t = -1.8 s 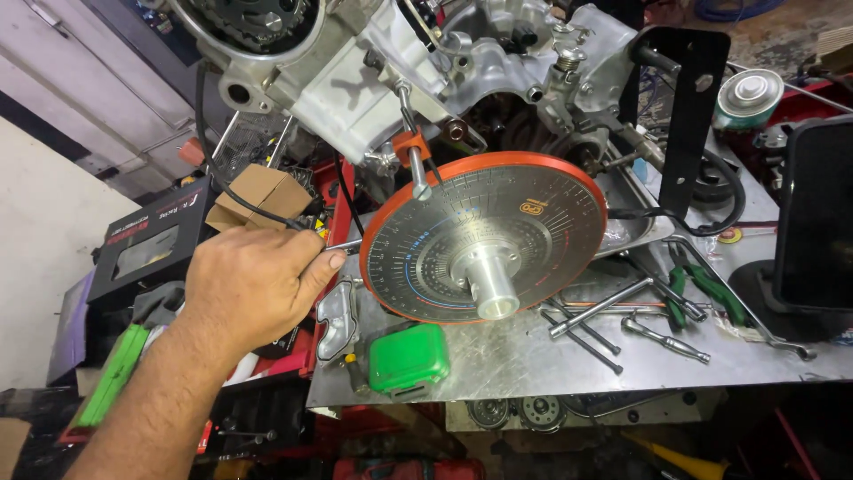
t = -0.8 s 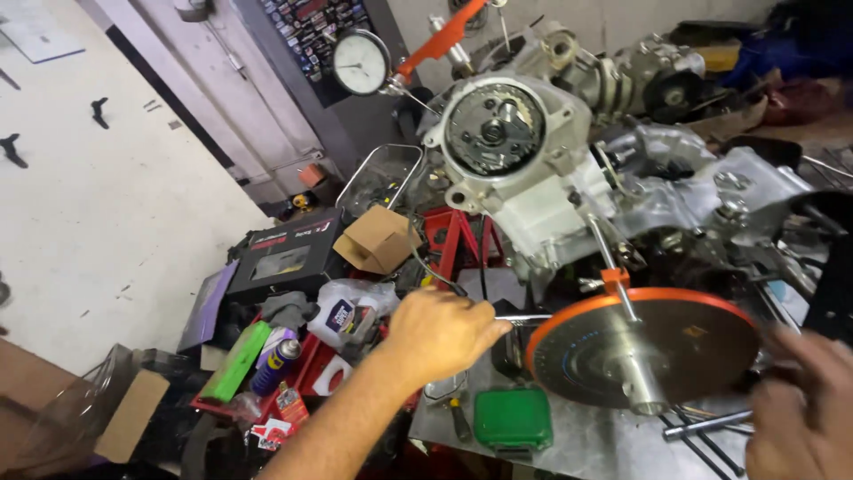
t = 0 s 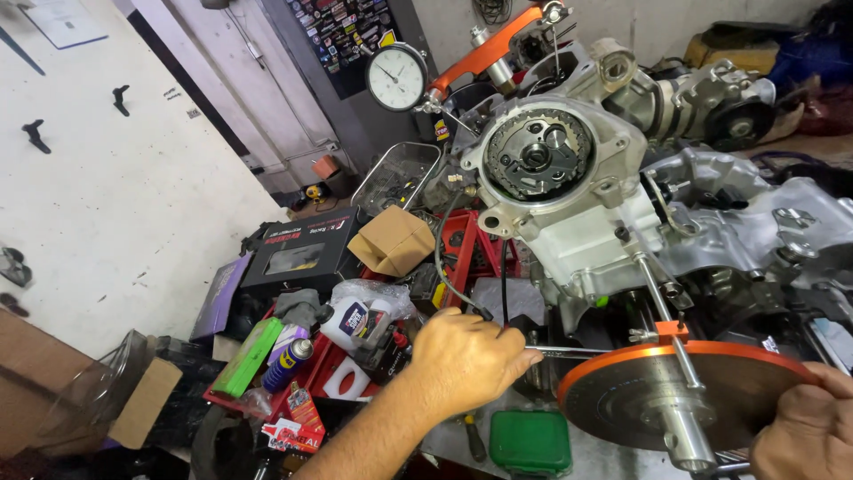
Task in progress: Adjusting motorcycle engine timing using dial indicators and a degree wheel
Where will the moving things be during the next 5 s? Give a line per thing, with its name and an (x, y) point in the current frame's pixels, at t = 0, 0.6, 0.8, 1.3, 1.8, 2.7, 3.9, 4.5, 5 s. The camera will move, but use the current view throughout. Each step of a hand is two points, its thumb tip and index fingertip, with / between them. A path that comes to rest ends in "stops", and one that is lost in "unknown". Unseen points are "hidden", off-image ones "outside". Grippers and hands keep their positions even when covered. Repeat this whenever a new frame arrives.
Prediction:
orange-rimmed degree wheel: (686, 397) (686, 397) (674, 395) (663, 374) (663, 374) (664, 393) hidden (683, 446) (688, 423)
steel wrench: (553, 349) (548, 351) (551, 348) (537, 340) (532, 343) (552, 346) hidden (539, 369) (555, 341)
left hand: (539, 350)/(496, 356) (538, 354)/(498, 358) (541, 358)/(502, 359) (533, 345)/(489, 353) (531, 347)/(489, 353) (534, 359)/(497, 350) (521, 322)/(516, 329) (508, 370)/(503, 370) (519, 344)/(507, 337)

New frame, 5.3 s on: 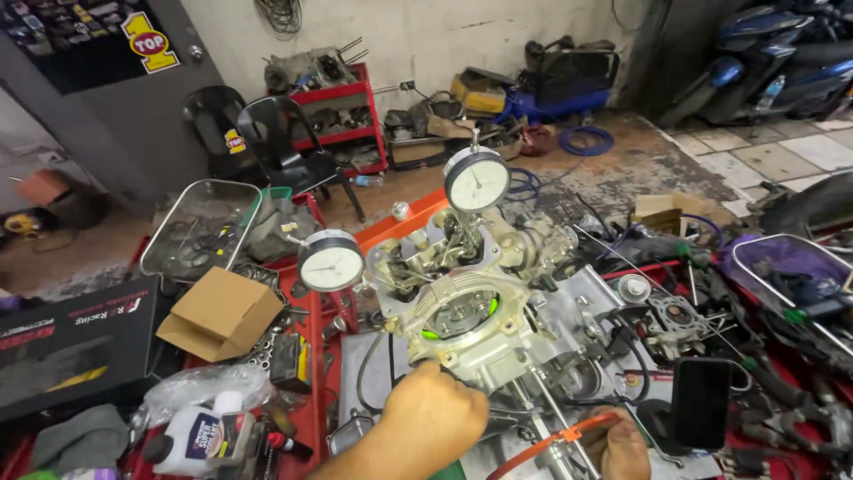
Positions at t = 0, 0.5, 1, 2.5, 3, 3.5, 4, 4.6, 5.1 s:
steel wrench: (496, 416) (476, 439) (484, 427) (498, 412) (492, 417) (487, 431) (483, 443) (492, 440) (493, 434)
left hand: (464, 416)/(460, 421) (453, 454)/(432, 465) (463, 451)/(445, 445) (466, 429)/(460, 432) (457, 421)/(457, 427) (449, 445)/(437, 451) (461, 468)/(453, 467) (481, 460)/(481, 452) (471, 453)/(456, 458)

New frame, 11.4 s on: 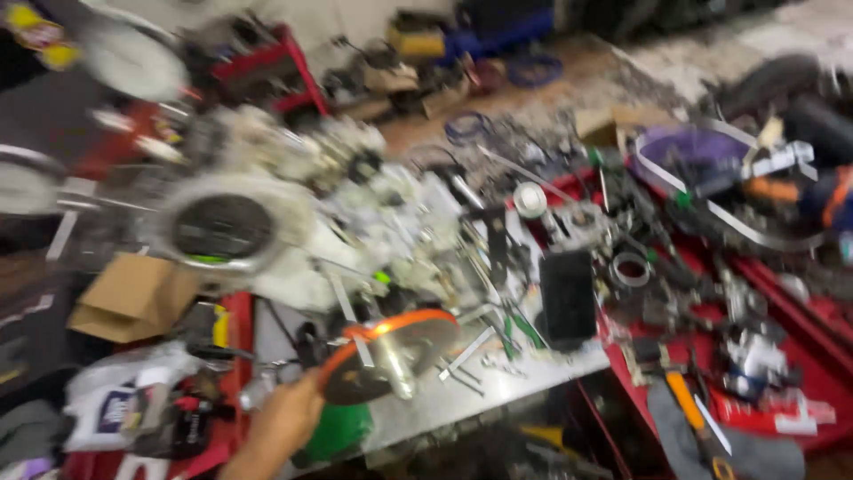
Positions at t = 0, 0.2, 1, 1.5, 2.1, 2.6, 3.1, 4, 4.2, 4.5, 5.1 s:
left hand: (320, 397)/(324, 378) (327, 396)/(320, 396) (341, 395)/(327, 394) (337, 405)/(322, 408) (329, 411)/(315, 407) (329, 411)/(317, 405) (316, 423)/(330, 410) (313, 445)/(329, 417) (330, 416)/(327, 414) (329, 430)/(321, 419) (336, 422)/(346, 386)

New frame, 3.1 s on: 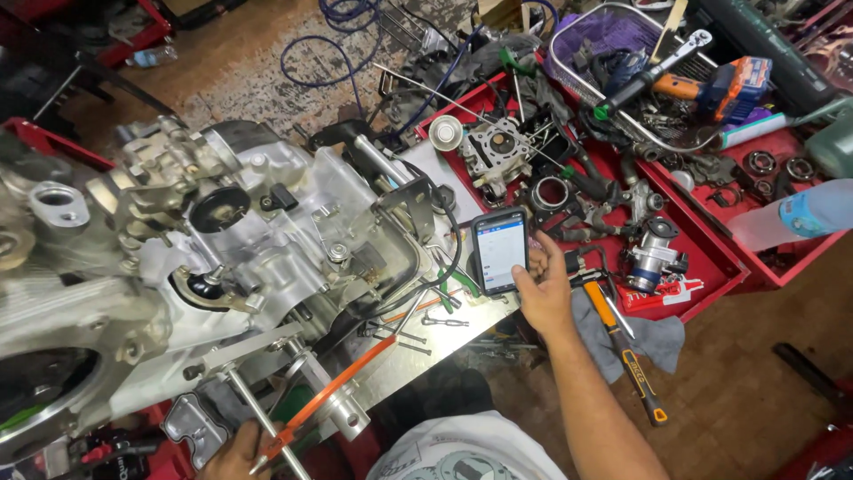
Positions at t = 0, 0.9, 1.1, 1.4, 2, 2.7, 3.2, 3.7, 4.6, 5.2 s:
orange-rimmed degree wheel: (324, 397) (324, 397) (324, 397) (324, 397) (324, 397) (326, 413) (340, 402) (330, 398) (345, 402) (343, 391)
steel wrench: (271, 405) (275, 403) (275, 401) hidden hidden (299, 397) (296, 398) (311, 385) (276, 471) (286, 427)
left hand: (264, 447)/(275, 427) (268, 465)/(276, 429) (278, 438)/(273, 436) (281, 445)/(268, 435) (286, 453)/(285, 413) (295, 423)/(276, 431) (293, 423)/(275, 438) (302, 418)/(298, 406) (307, 448)/(298, 452) (316, 428)/(314, 417)
right hand: (517, 269)/(538, 236) (519, 277)/(546, 244) (521, 279)/(549, 244) (529, 280)/(558, 246) (482, 251)/(481, 222) (410, 346)/(405, 336) (413, 330)/(404, 326) (402, 340)/(388, 315) (418, 323)/(406, 323) (407, 330)/(400, 331)

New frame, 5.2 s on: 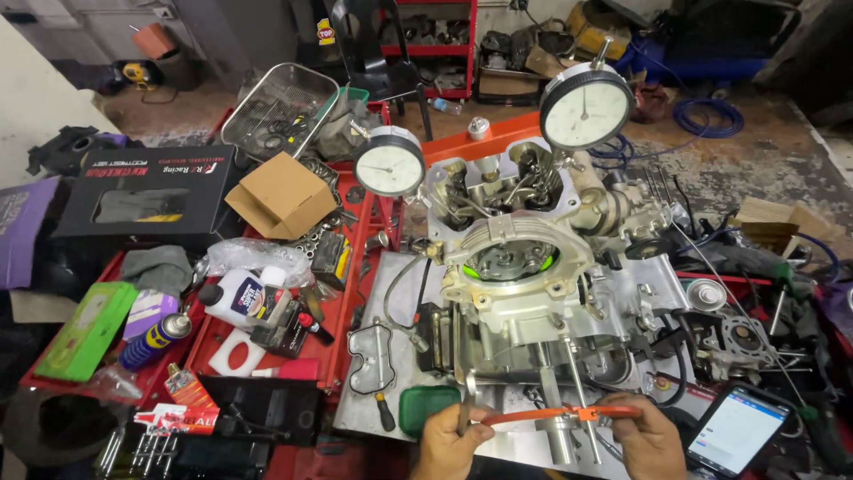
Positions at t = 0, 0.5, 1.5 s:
orange-rimmed degree wheel: (560, 415) (565, 412) (551, 434)
steel wrench: (465, 405) (472, 404) (410, 457)
left hand: (492, 426)/(486, 416) (499, 422)/(493, 411) (475, 462)/(471, 454)
right hand: (614, 413)/(604, 409) (620, 416)/(606, 411) outside/(615, 476)

